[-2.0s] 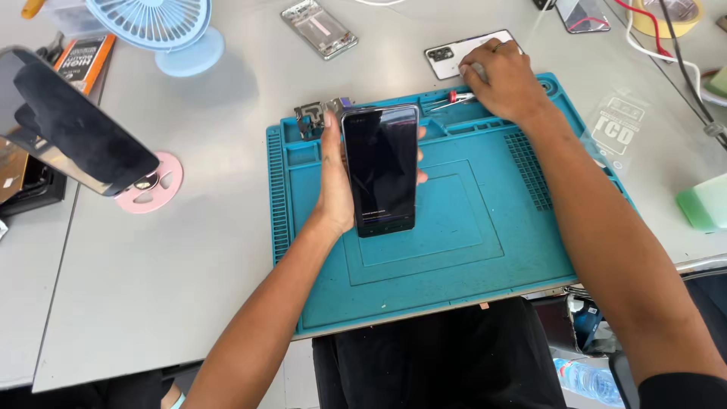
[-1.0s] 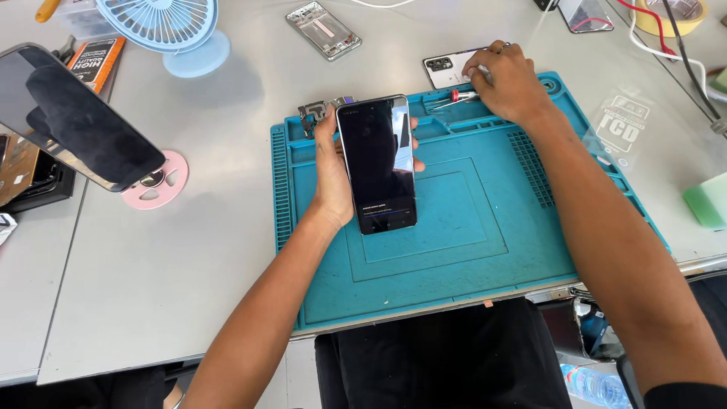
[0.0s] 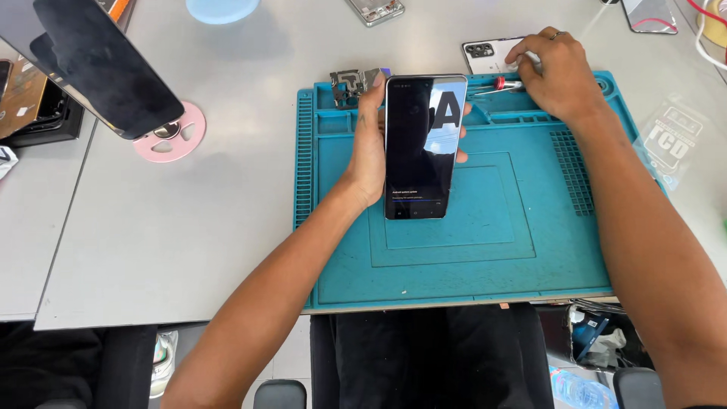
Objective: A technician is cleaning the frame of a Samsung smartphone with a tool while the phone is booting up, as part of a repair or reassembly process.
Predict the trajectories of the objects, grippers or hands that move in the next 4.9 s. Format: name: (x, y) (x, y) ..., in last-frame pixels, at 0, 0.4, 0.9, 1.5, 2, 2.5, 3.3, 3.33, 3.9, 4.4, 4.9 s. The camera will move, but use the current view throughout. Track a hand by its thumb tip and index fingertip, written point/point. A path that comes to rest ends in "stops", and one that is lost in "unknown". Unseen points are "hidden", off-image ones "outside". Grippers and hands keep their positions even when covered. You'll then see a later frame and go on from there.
crumpled white wipe: (532, 59) (533, 59) (540, 49) (587, 47) hidden hidden (572, 48) (571, 49) (578, 19) (493, 66) (430, 126)
left hand: (379, 75)/(462, 90) (381, 75)/(463, 93) (375, 71)/(464, 97) (372, 72)/(463, 96) (375, 71)/(464, 93) (373, 75)/(463, 98) (374, 79)/(466, 102) (375, 79)/(466, 103) (382, 82)/(470, 112) (382, 75)/(468, 112) (373, 80)/(423, 80)
right hand: (525, 58)/(507, 58) (526, 57)/(509, 58) (531, 42)/(529, 42) (592, 46)/(563, 36) (583, 46)/(559, 33) (581, 52)/(552, 41) (548, 39)/(550, 39) (547, 39)/(552, 37) (591, 35)/(574, 5) (452, 52)/(473, 51) (414, 136)/(406, 114)

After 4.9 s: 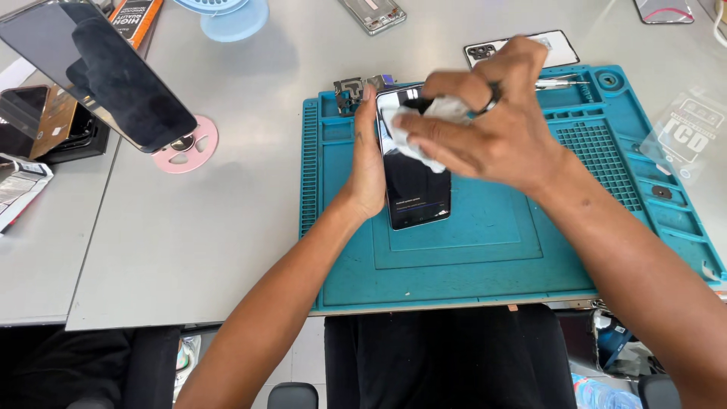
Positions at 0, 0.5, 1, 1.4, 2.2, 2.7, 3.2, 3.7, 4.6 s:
crumpled white wipe: (420, 128) (414, 156) (462, 97) (512, 42) (494, 91) (514, 84) (506, 95) (502, 95) (500, 97)
left hand: (366, 87)/(418, 84) (359, 87)/(419, 81) (360, 87)/(457, 116) (364, 87)/(459, 120) (358, 84)/(455, 115) (356, 79)/(450, 105) (355, 80)/(450, 105) (357, 79)/(455, 114) (357, 81)/(458, 116)
right hand: (405, 139)/(397, 119) (405, 181)/(401, 128) (447, 74)/(449, 67) (530, 17)/(506, 20) (498, 78)/(492, 68) (521, 65)/(507, 55) (502, 75)/(496, 72) stops

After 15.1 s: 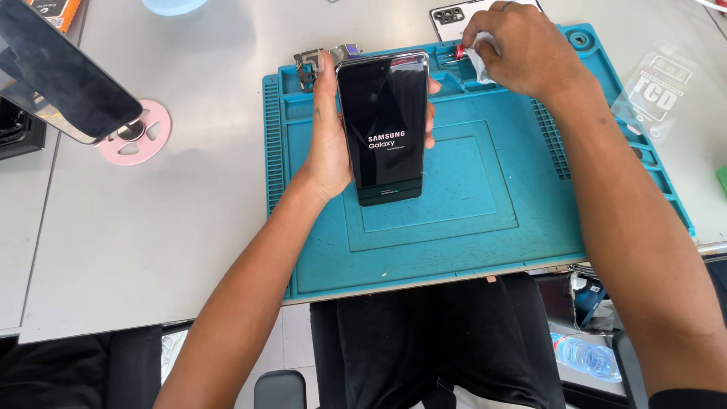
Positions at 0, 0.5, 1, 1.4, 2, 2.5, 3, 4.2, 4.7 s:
crumpled white wipe: (479, 61) (480, 61) (480, 61) (479, 62) (480, 62) (480, 62) (486, 71) (506, 100) (506, 100)
red-capped precision screwdriver: (461, 52) (461, 52) (461, 52) (461, 52) (461, 52) (461, 52) (461, 52) (484, 52) (485, 44)
right hand: (483, 43)/(467, 43) (483, 42)/(467, 42) (482, 43)/(468, 43) (482, 43)/(467, 43) (482, 43)/(467, 42) (482, 40)/(468, 42) (491, 37)/(477, 47) (482, 59)/(474, 49) (484, 47)/(469, 38)

